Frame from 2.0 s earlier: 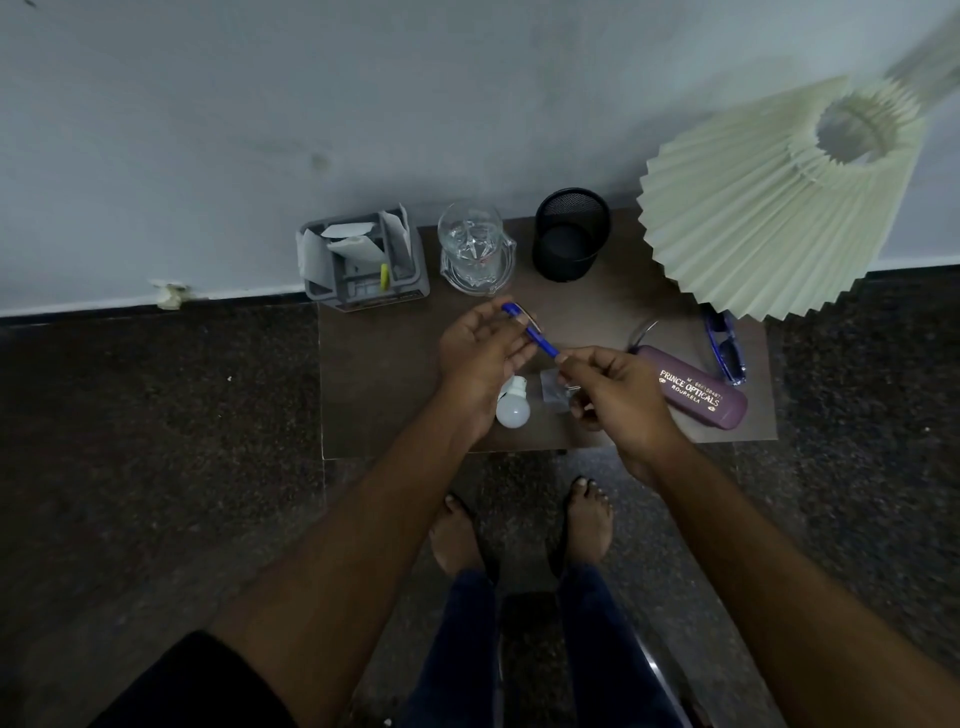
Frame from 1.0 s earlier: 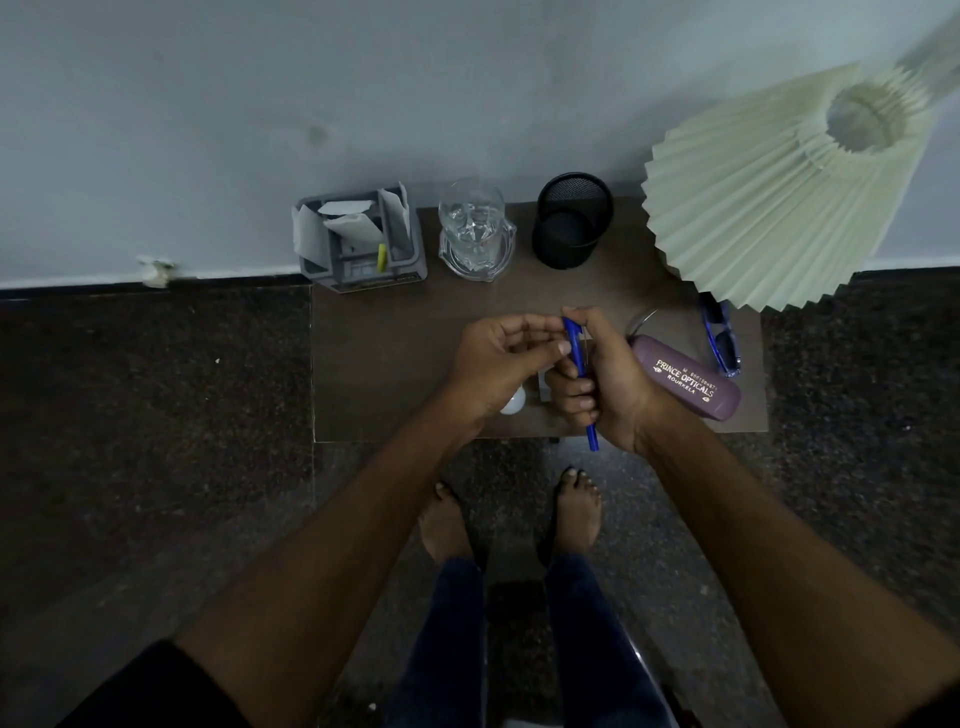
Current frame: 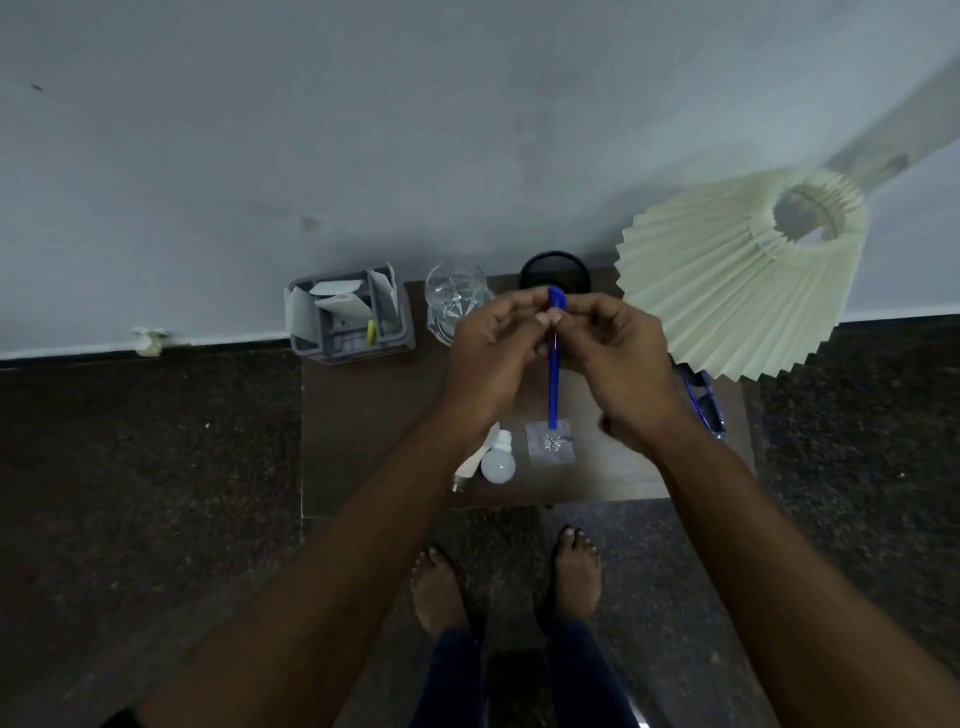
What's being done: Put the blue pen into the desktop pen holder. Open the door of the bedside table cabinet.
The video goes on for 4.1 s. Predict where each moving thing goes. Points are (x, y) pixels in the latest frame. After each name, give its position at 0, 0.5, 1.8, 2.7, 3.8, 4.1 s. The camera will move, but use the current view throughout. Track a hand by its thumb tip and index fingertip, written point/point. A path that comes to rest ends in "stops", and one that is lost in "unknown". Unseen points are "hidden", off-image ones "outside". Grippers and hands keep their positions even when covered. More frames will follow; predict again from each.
blue pen: (554, 360) (555, 255) (552, 273) stops
left hand: (545, 321)/(553, 298) (552, 232)/(562, 213) (524, 330)/(527, 302) (527, 480)/(532, 466) (493, 535)/(495, 528) (495, 505)/(497, 503)
right hand: (557, 317)/(548, 306) (574, 230)/(571, 215) (542, 331)/(545, 316) (580, 449)/(577, 443) (553, 522)/(557, 515) (547, 516)/(541, 532)

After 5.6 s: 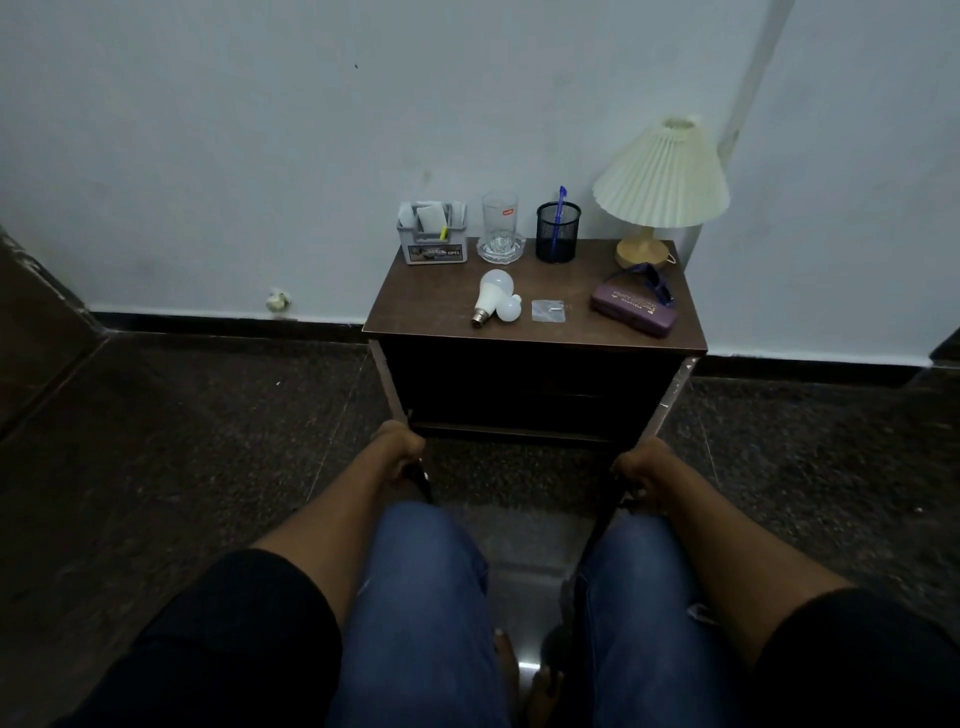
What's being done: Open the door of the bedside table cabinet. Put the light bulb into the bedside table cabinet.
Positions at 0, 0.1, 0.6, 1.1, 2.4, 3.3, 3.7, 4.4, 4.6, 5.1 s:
dark brown cabinet door: (396, 411) (389, 416) (371, 423) (367, 416) stops
dark brown cabinet door: (654, 425) (669, 431) (697, 443) (673, 413) stops
large white light bulb: (492, 294) (492, 294) (492, 294) (492, 294) (490, 292) (458, 387) (462, 382) hidden hidden hidden
left hand: (419, 460)/(418, 457) (400, 468)/(395, 463) (359, 468)/(333, 462) (454, 393)/(430, 377) (480, 315)/(471, 308) (429, 414)/(424, 398) (428, 392)/(425, 381) (424, 361)/(420, 365) (423, 361)/(419, 365) (431, 368)/(423, 371)
right hand: (617, 475)/(618, 470) (651, 487)/(660, 479) (687, 464)/(716, 460) (559, 415)/(575, 390) (494, 278)/(508, 271) (464, 382)/(472, 365) (470, 379)/(481, 372) (443, 350)/(444, 352) (437, 346)/(442, 345) (434, 354)/(431, 359)

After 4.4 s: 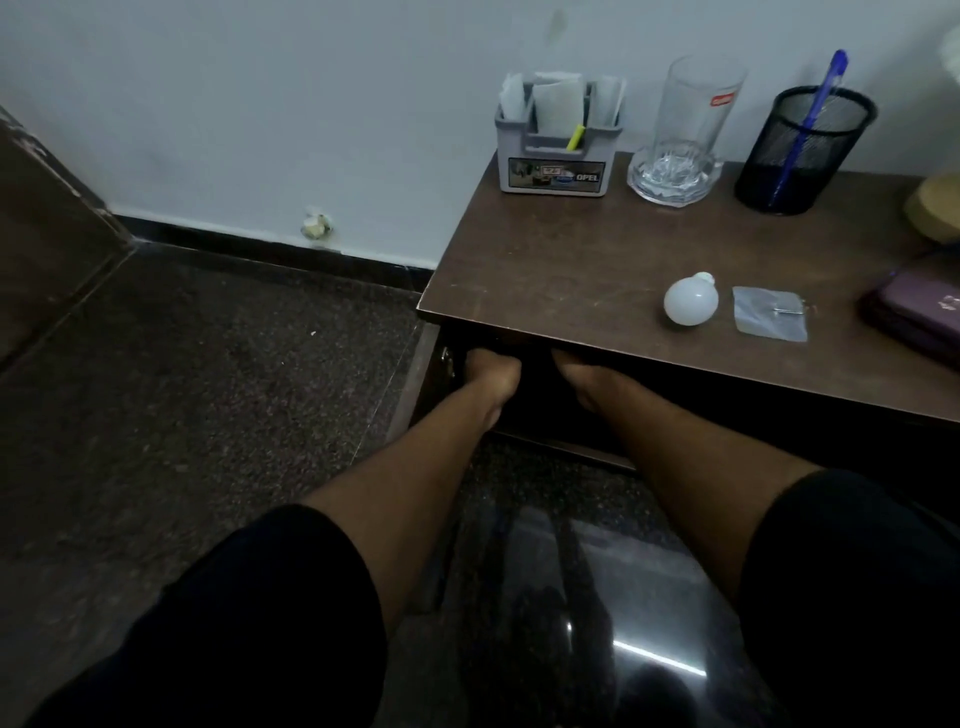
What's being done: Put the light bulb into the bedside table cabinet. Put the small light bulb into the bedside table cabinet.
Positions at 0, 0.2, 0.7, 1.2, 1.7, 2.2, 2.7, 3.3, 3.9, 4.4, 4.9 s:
small white light bulb: (691, 300) (691, 300) (691, 300) (691, 300) (691, 300) (691, 297) (687, 310) (591, 426) hidden hidden hidden
left hand: (511, 357)/(502, 357) (509, 356)/(499, 357) (522, 373)/(507, 371) (538, 415)/(515, 394) (655, 362)/(662, 348) (736, 300)/(676, 278) (688, 315)/(674, 292) (581, 426)/(573, 418) (541, 357)/(533, 354) (550, 367)/(538, 364) (561, 386)/(571, 383)
right hand: (542, 342)/(541, 340) (534, 335)/(538, 330) (530, 354)/(524, 360) (563, 395)/(567, 381) (717, 347)/(710, 341) (744, 287)/(738, 288) (741, 295)/(722, 288) (624, 439)/(620, 425) (558, 356)/(548, 358) (576, 346)/(574, 343) (589, 380)/(589, 381)

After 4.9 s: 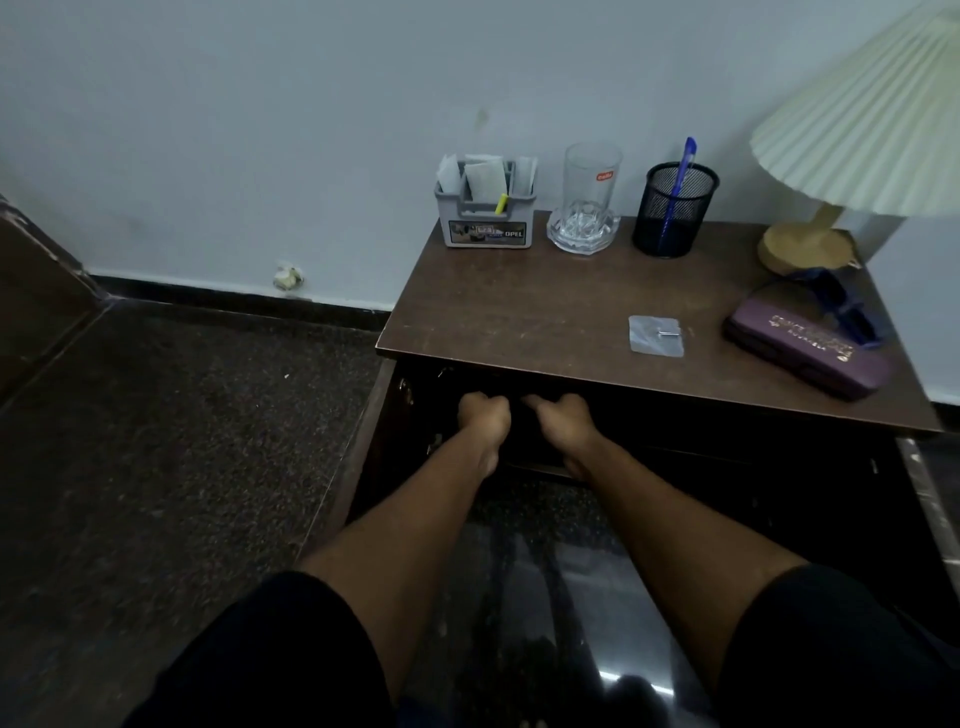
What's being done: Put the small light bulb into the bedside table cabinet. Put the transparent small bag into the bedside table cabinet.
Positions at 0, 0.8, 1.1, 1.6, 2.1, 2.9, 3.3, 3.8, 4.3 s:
small transparent bag: (655, 336) (655, 336) (655, 335) (653, 340) (654, 374) (617, 442) (600, 434) hidden hidden
left hand: (502, 406)/(510, 403) (635, 388)/(640, 377) (641, 346)/(644, 333) (652, 343)/(642, 320) (644, 384)/(648, 369) (593, 444)/(600, 439) (563, 418)/(574, 424) (562, 402)/(561, 396) (557, 397)/(554, 391)
right hand: (525, 399)/(528, 401) (674, 377)/(667, 376) (692, 346)/(700, 338) (683, 342)/(678, 342) (684, 376)/(678, 377) (648, 451)/(645, 450) (627, 437)/(631, 438) (610, 401)/(614, 401) (597, 390)/(597, 391)

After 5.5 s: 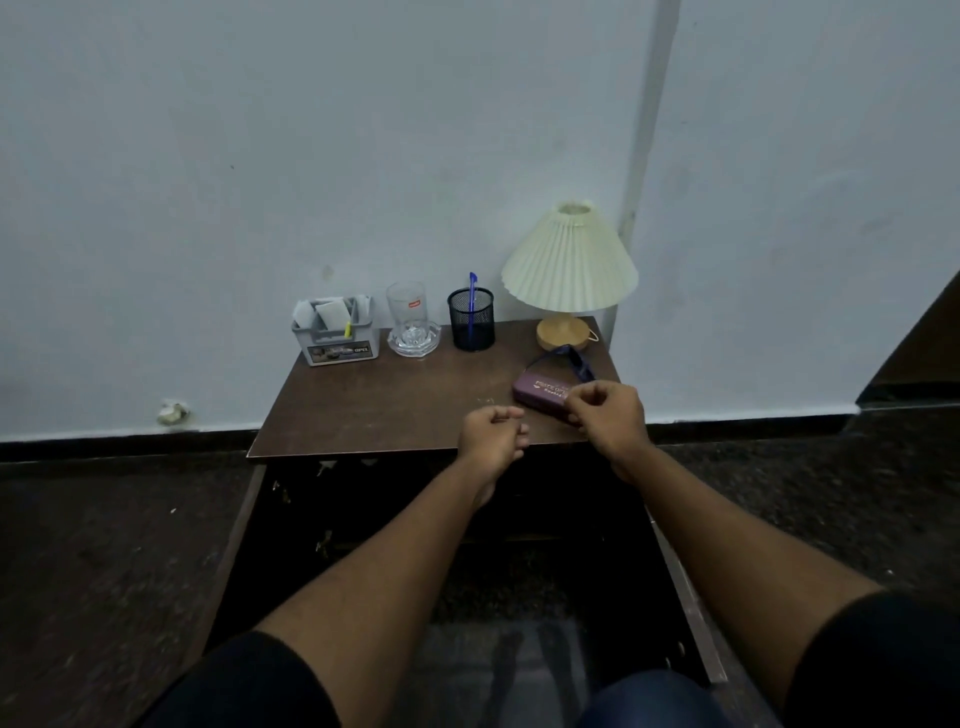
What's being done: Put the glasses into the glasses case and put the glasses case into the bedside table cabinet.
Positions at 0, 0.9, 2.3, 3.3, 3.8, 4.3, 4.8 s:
blue-framed glasses: (576, 362) (582, 356) (464, 400) (456, 399) (459, 379) (451, 398) (442, 414)
left hand: (511, 424)/(524, 417) (540, 396)/(549, 389) (430, 406)/(438, 389) (459, 399)/(457, 380) (429, 402)/(445, 399) (418, 402)/(421, 399) (409, 417)/(406, 410)
right hand: (566, 398)/(566, 401) (584, 377)/(595, 380) (501, 396)/(492, 389) (463, 402)/(456, 402) (461, 377)/(462, 374) (487, 381)/(484, 379) (476, 403)/(479, 398)

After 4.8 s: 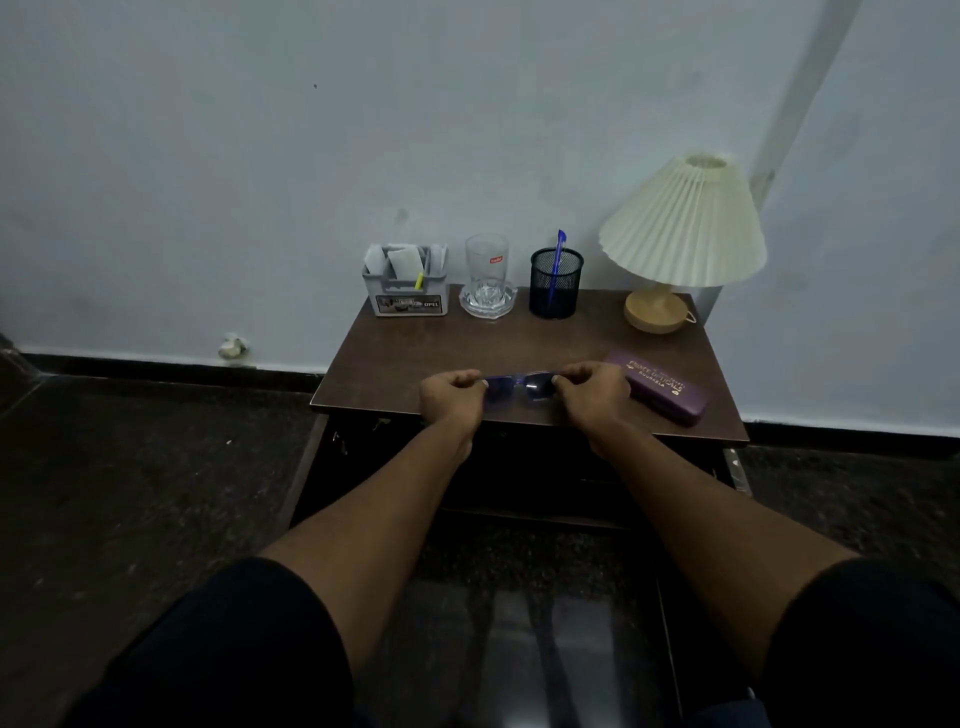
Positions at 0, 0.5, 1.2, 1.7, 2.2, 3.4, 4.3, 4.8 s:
maroon glasses case: (658, 387) (658, 387) (665, 380) (661, 378) (606, 405) (534, 472) (516, 488) (510, 476)
left hand: (483, 384)/(479, 376) (484, 386)/(477, 372) (613, 390)/(597, 368) (629, 402)/(598, 371) (571, 433)/(547, 369) (513, 494)/(476, 392) (500, 520)/(470, 425) (495, 513)/(467, 428)
right hand: (558, 378)/(560, 373) (565, 381)/(572, 376) (644, 399)/(660, 370) (642, 400)/(656, 367) (601, 427)/(597, 385) (536, 422)/(543, 406) (547, 384)/(545, 375) (524, 388)/(522, 382)

